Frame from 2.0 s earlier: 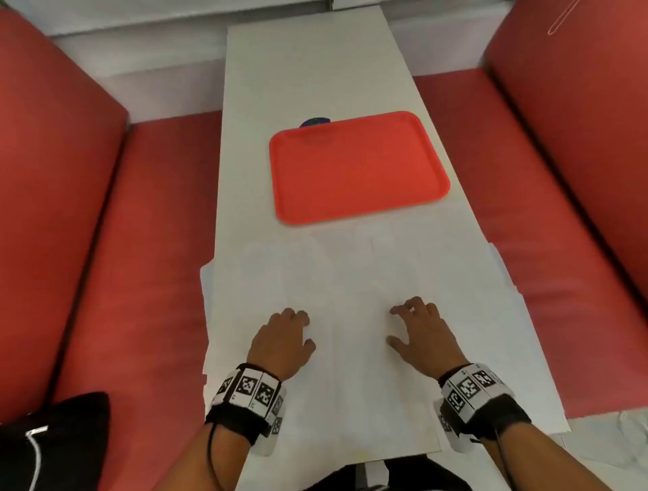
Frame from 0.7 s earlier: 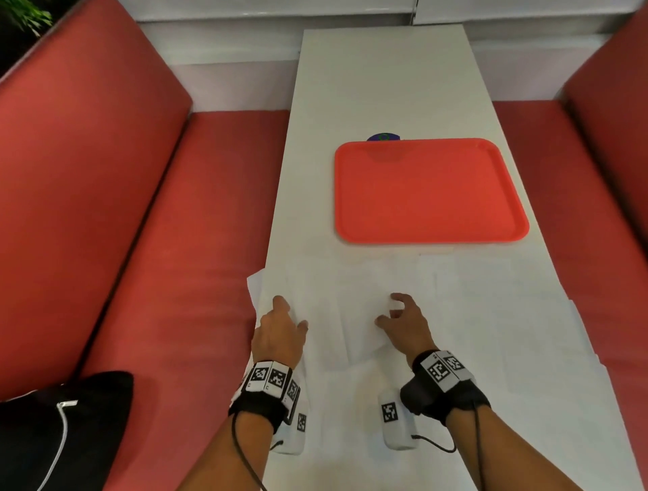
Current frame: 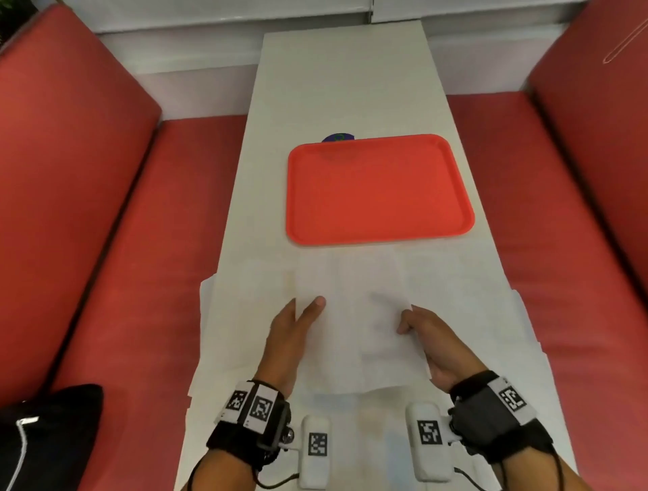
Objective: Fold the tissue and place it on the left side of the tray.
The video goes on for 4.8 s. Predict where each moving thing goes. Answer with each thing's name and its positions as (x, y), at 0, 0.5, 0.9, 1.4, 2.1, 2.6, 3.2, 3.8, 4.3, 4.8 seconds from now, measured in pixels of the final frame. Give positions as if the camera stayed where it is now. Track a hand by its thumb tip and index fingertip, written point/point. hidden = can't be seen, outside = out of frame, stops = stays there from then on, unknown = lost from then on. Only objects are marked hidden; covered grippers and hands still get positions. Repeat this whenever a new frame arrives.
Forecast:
white paper tissue: (357, 324) (365, 312) (267, 229) (262, 212) (264, 207) stops
white paper tissue: hidden hidden hidden hidden hidden (310, 363) (319, 374) (322, 355) (341, 318) (284, 260)
left hand: (323, 298)/(320, 294) (328, 286)/(320, 287) (249, 217)/(252, 220) (249, 206)/(230, 198) (263, 213)/(259, 197) (284, 331)/(283, 313) (294, 335)/(289, 333) (272, 305)/(269, 313) (332, 309)/(339, 301) (260, 245)/(262, 252)
right hand: (398, 332)/(394, 327) (375, 296)/(354, 294) (329, 263)/(322, 247) (362, 313)/(366, 305) (339, 335)/(337, 319) (329, 343)/(337, 325) (327, 339)/(337, 323) (361, 329)/(366, 332) (355, 296)/(349, 298) (377, 263)/(370, 270)

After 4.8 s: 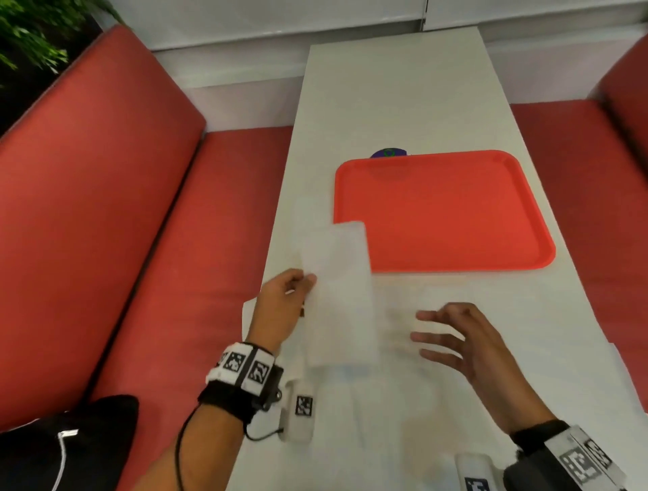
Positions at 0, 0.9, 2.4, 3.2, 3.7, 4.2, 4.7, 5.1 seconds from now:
white paper tissue: (339, 295) (310, 236) (310, 223) stops
white paper tissue: hidden hidden (334, 370) (334, 370) (331, 375) (334, 382) (328, 393) (375, 369)
left hand: (311, 275)/(314, 283) (287, 223)/(286, 216) (344, 487)/(337, 454) (306, 404)/(284, 388) (302, 378)/(294, 388) (304, 382)/(298, 400) (266, 386)/(279, 347) (380, 390)/(369, 388)
right hand: (453, 309)/(442, 315) (446, 325)/(453, 340) outside/(395, 473) (383, 393)/(409, 358) (383, 394)/(400, 353) (377, 391)/(399, 349) (376, 385)/(361, 382) (393, 339)/(362, 340)

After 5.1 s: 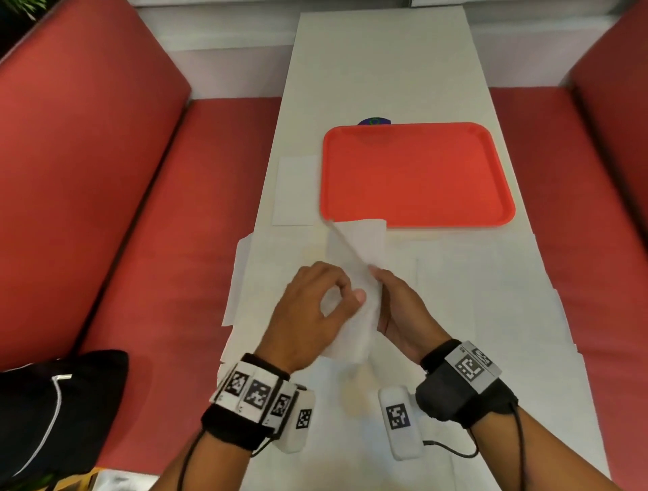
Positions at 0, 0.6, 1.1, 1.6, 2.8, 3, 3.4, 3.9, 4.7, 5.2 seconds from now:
white paper tissue: (356, 283) (328, 219) (300, 178) (297, 183) (301, 180) (301, 180) (301, 180) (301, 180) hidden hidden
white paper tissue: hidden hidden hidden hidden (381, 335) (380, 321) (365, 300) (372, 286) (293, 195) (290, 197)
left hand: (360, 294)/(351, 299) (300, 217)/(307, 227) (277, 171)/(280, 179) (278, 180)/(274, 190) (393, 304)/(388, 298) (368, 281)/(372, 269) (343, 272)/(344, 266) (352, 263)/(351, 262) (275, 173)/(274, 181) (278, 176)/(263, 184)
right hand: (372, 265)/(345, 268) (369, 228)/(358, 225) (388, 235)/(384, 242) (367, 271)/(367, 260) (391, 291)/(390, 284) (399, 295)/(401, 273) (403, 278)/(393, 269) (404, 249)/(382, 240) (424, 256)/(415, 258) (419, 261)/(409, 265)

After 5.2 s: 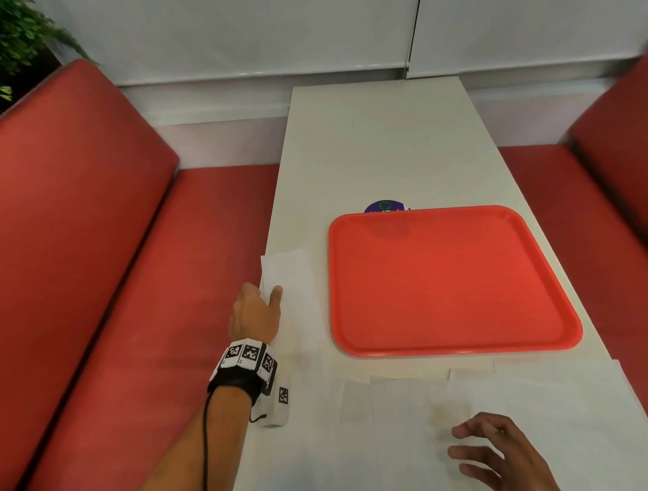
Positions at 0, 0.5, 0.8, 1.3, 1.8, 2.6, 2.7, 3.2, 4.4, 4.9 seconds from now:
white paper tissue: (291, 301) (296, 287) (296, 287) (296, 287) (296, 287) (296, 287) (296, 287) (296, 287) hidden hidden
white paper tissue: hidden hidden (404, 440) (404, 440) outside (453, 456) (474, 461) (411, 389) (303, 298) (303, 298)
left hand: (276, 288)/(258, 296) (306, 305)/(299, 286) (317, 310)/(308, 292) outside/(417, 485) outside outside outside (415, 431)/(402, 447) (333, 367)/(332, 369) (401, 466)/(380, 467)
right hand: (481, 427)/(468, 434) (486, 444)/(481, 446) outside/(495, 490) outside outside outside outside/(515, 490) (487, 464)/(471, 439) outside outside/(469, 482)

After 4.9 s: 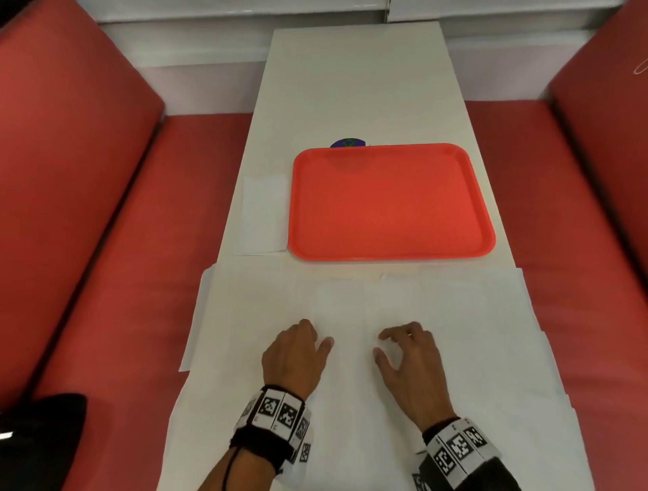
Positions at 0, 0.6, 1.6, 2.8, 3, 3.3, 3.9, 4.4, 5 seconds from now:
white paper tissue: (352, 339) (339, 329) (362, 334) (264, 215) stops
white paper tissue: hidden hidden hidden (415, 341) (415, 341) (411, 341) (420, 330) (351, 352) (378, 363)
left hand: (329, 330)/(314, 334) (316, 327)/(325, 299) (333, 316)/(325, 314) (247, 203)/(245, 207) (309, 269)/(308, 269) (385, 328)/(380, 338) (414, 317)/(406, 327) (317, 338)/(329, 321) (396, 360)/(381, 368)
right hand: (375, 353)/(378, 340) (397, 317)/(375, 318) (375, 326)/(369, 306) (441, 358)/(446, 342) (445, 348)/(445, 341) (448, 336)/(442, 334) (474, 325)/(463, 335) (397, 354)/(379, 350) (395, 345)/(377, 345)

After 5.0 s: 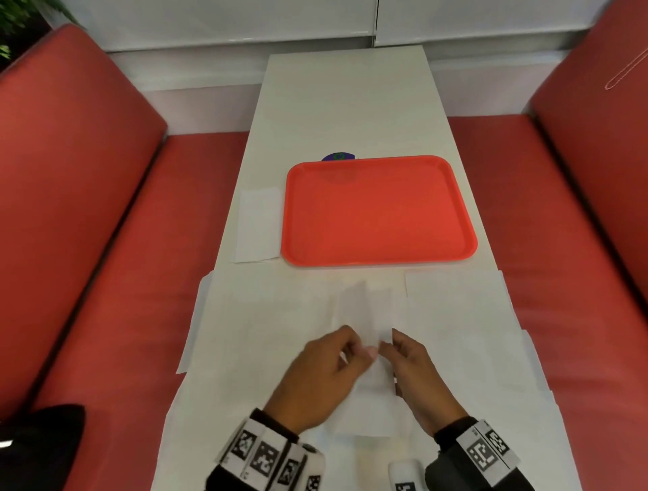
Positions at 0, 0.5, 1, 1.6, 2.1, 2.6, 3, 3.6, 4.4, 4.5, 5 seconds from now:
white paper tissue: (364, 359) (330, 344) (259, 213) (258, 223) (258, 223) (258, 223) (258, 223) (258, 223) hidden hidden hidden
white paper tissue: hidden hidden hidden (323, 345) (323, 345) (353, 317) (365, 326) (369, 326) (261, 211) (259, 215) (251, 218)
left hand: (376, 350)/(363, 360) (305, 307)/(305, 328) (232, 193)/(234, 203) (242, 201)/(235, 211) (288, 329)/(287, 322) (332, 317)/(340, 294) (322, 288)/(319, 282) (354, 327)/(345, 308) (243, 202)/(245, 216) (241, 202)/(242, 210) (228, 215)/(220, 217)
right hand: (378, 340)/(362, 341) (356, 321)/(332, 319) (362, 318)/(347, 326) (327, 367)/(337, 348) (343, 343)/(335, 338) (378, 310)/(371, 305) (393, 312)/(380, 300) (384, 312)/(372, 298) (369, 312)/(367, 318) (369, 317)/(367, 322) (283, 388)/(299, 369)

